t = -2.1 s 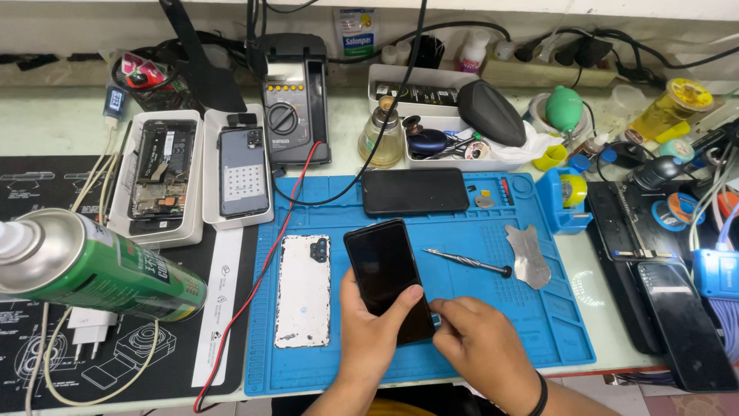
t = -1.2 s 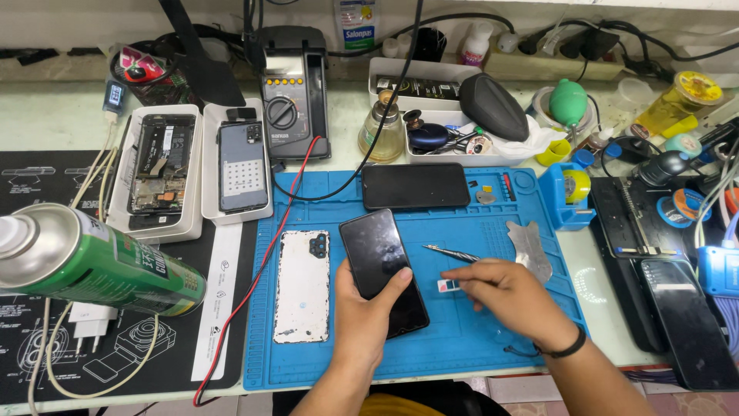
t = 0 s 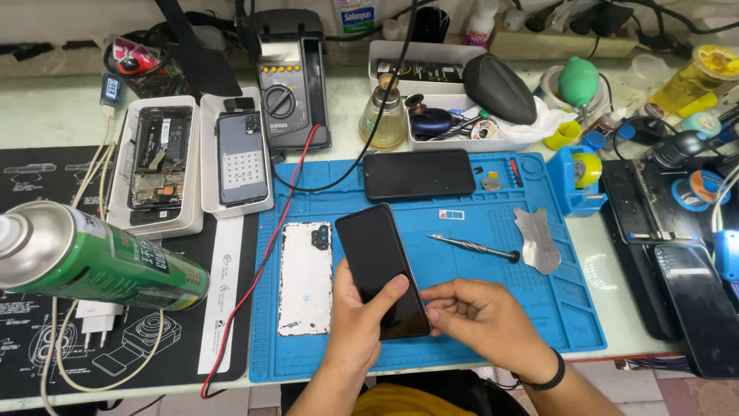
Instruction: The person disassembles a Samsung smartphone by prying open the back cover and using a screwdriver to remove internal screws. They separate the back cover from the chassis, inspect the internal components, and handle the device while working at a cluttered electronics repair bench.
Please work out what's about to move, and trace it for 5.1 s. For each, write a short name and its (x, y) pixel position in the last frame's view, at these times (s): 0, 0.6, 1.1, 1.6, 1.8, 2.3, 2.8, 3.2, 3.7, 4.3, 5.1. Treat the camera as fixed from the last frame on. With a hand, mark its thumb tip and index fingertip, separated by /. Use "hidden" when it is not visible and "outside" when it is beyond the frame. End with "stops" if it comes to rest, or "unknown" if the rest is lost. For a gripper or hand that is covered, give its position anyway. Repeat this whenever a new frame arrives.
black-screen smartphone with exposed back: (382, 270) (384, 276) (385, 279) (387, 280) (389, 280) (390, 283) (391, 280) (405, 283) (422, 261) (430, 266) (434, 280)
left hand: (402, 279)/(377, 247) (402, 284)/(381, 247) (406, 288)/(390, 248) (408, 289)/(392, 246) (408, 290)/(393, 247) (409, 293)/(398, 250) (414, 293)/(399, 250) (409, 273)/(411, 245) (439, 295)/(404, 214) (448, 316)/(414, 224) (430, 324)/(438, 243)
right hand: (433, 316)/(425, 299) (433, 325)/(425, 310) (429, 333)/(424, 321) (431, 337)/(425, 324) (430, 338)/(425, 325) (428, 343)/(426, 333) (434, 335)/(421, 294) (436, 308)/(428, 255) (447, 291)/(465, 224) (481, 275)/(480, 251) (490, 305)/(464, 272)

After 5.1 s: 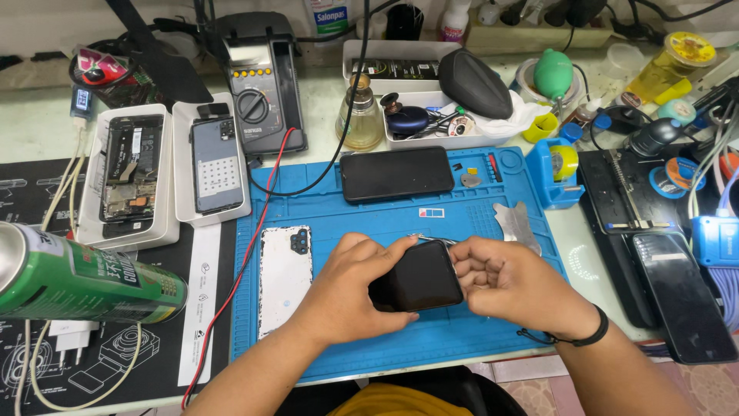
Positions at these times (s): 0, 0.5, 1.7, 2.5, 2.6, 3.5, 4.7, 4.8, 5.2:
black-screen smartphone with exposed back: (413, 277) (415, 286) (417, 294) (405, 276) (399, 262) (380, 249) (362, 236) (360, 232) (352, 226)
silver precision screwdriver: (439, 240) (439, 240) (439, 240) (439, 240) (439, 240) (439, 240) (439, 240) (430, 252) (440, 243)
left hand: (409, 322)/(415, 240) (407, 328)/(421, 247) (399, 329)/(431, 256) (377, 288)/(410, 236) (382, 280)/(384, 210) (402, 282)/(342, 185) (347, 210)/(346, 158) (337, 194)/(349, 155) (280, 179)/(362, 169)
right hand: (471, 299)/(444, 268) (469, 303)/(434, 252) (469, 281)/(446, 265) (478, 299)/(445, 277) (474, 302)/(448, 279) (422, 315)/(414, 281) (454, 266)/(458, 246) (456, 266)/(458, 246) (474, 255)/(476, 242)

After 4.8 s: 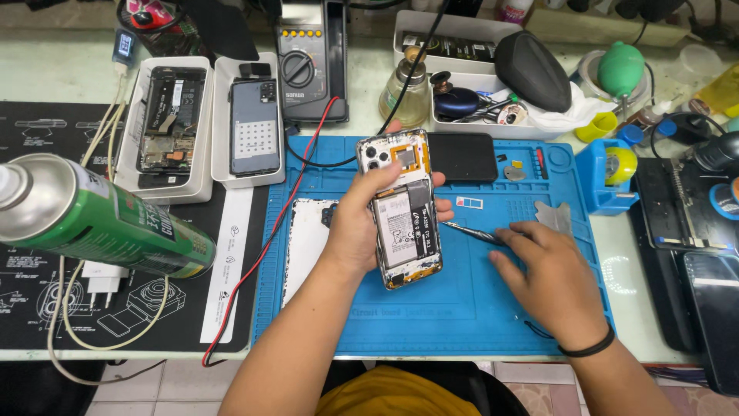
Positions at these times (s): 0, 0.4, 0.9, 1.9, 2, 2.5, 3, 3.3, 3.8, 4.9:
black-screen smartphone with exposed back: (401, 209) (393, 202) (390, 197) (390, 199) (391, 201) (389, 202) (383, 202) (381, 203) (376, 206) (369, 214)
silver precision screwdriver: (482, 236) (495, 231) (473, 286) (468, 279) (465, 277) (445, 276) (448, 269) (445, 269) (437, 274) (427, 284)
left hand: (385, 166)/(398, 128) (327, 144)/(410, 145) (323, 141)/(404, 139) (324, 146)/(401, 137) (327, 147)/(402, 138) (332, 150)/(395, 136) (328, 157)/(379, 137) (332, 157)/(391, 152) (324, 173)/(392, 178) (315, 197)/(387, 185)
right hand: (493, 257)/(498, 237) (513, 248)/(517, 235) (502, 302)/(507, 282) (491, 290)/(498, 275) (480, 291)/(487, 276) (457, 297)/(462, 277) (447, 281)/(459, 265) (440, 279)/(456, 270) (434, 283)/(456, 282) (425, 301)/(435, 289)

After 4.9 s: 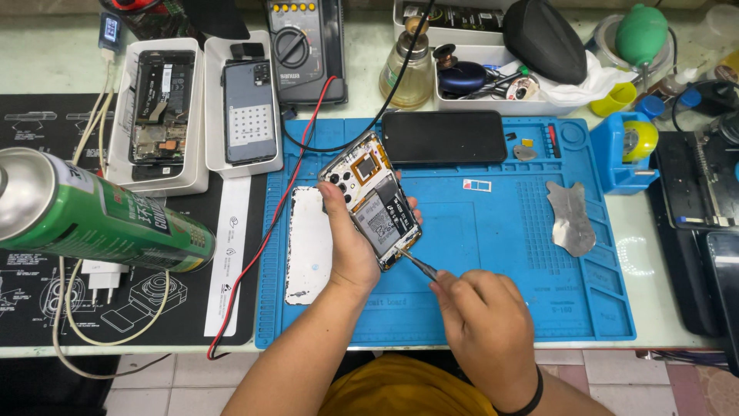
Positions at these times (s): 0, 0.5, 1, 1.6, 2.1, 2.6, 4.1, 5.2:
black-screen smartphone with exposed back: (372, 202) (369, 201) (368, 201) (366, 201) (364, 204) (367, 204) (381, 209) (434, 208)
silver precision screwdriver: (434, 274) (437, 276) (435, 274) (444, 274) (435, 275) (430, 269) (527, 236) (527, 236)
left hand: (315, 187)/(390, 172) (310, 183)/(391, 173) (309, 184)/(391, 172) (309, 185)/(386, 170) (304, 189)/(388, 174) (306, 189)/(389, 173) (406, 182)/(392, 186) (466, 268)/(426, 169)
right hand: (432, 291)/(442, 279) (439, 286)/(451, 264) (439, 279)/(449, 258) (433, 285)/(452, 253) (437, 285)/(444, 252) (434, 282)/(436, 268) (438, 294)/(428, 259) (461, 282)/(466, 229)

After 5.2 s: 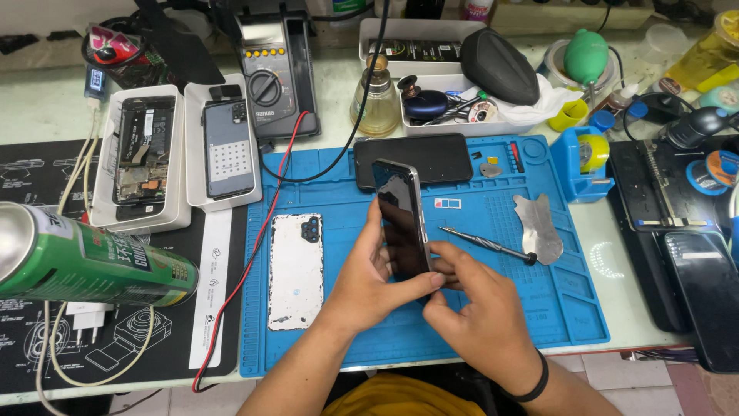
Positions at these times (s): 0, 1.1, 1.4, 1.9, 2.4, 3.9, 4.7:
black-screen smartphone with exposed back: (402, 225) (425, 238) (426, 238) (432, 246) (373, 256) (409, 282) (417, 286)
white phone midframe: hidden hidden hidden (449, 258) (451, 209) (412, 168) (412, 168)
left hand: (434, 280)/(392, 189) (442, 291)/(415, 196) (432, 296)/(409, 196) (428, 306)/(415, 216) (384, 298)/(359, 215) (428, 326)/(390, 238) (437, 337)/(398, 241)
right hand: (433, 294)/(433, 243) (470, 219)/(458, 187) (480, 211)/(465, 197) (484, 208)/(470, 201) (506, 172)/(495, 169) (443, 278)/(437, 257) (436, 289)/(434, 259)

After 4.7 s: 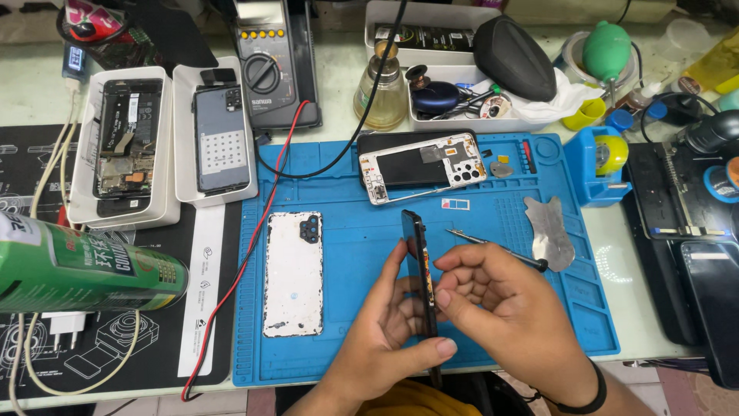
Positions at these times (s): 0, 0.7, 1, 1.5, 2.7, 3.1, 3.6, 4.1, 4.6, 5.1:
right hand: (443, 298)/(441, 266) (444, 301)/(446, 268) (445, 302)/(446, 271) (451, 291)/(444, 267) (442, 264)/(440, 243) (442, 261)/(439, 246) (452, 262)/(444, 246) (444, 271)/(446, 235) (445, 268)/(449, 234) (447, 272)/(447, 242)

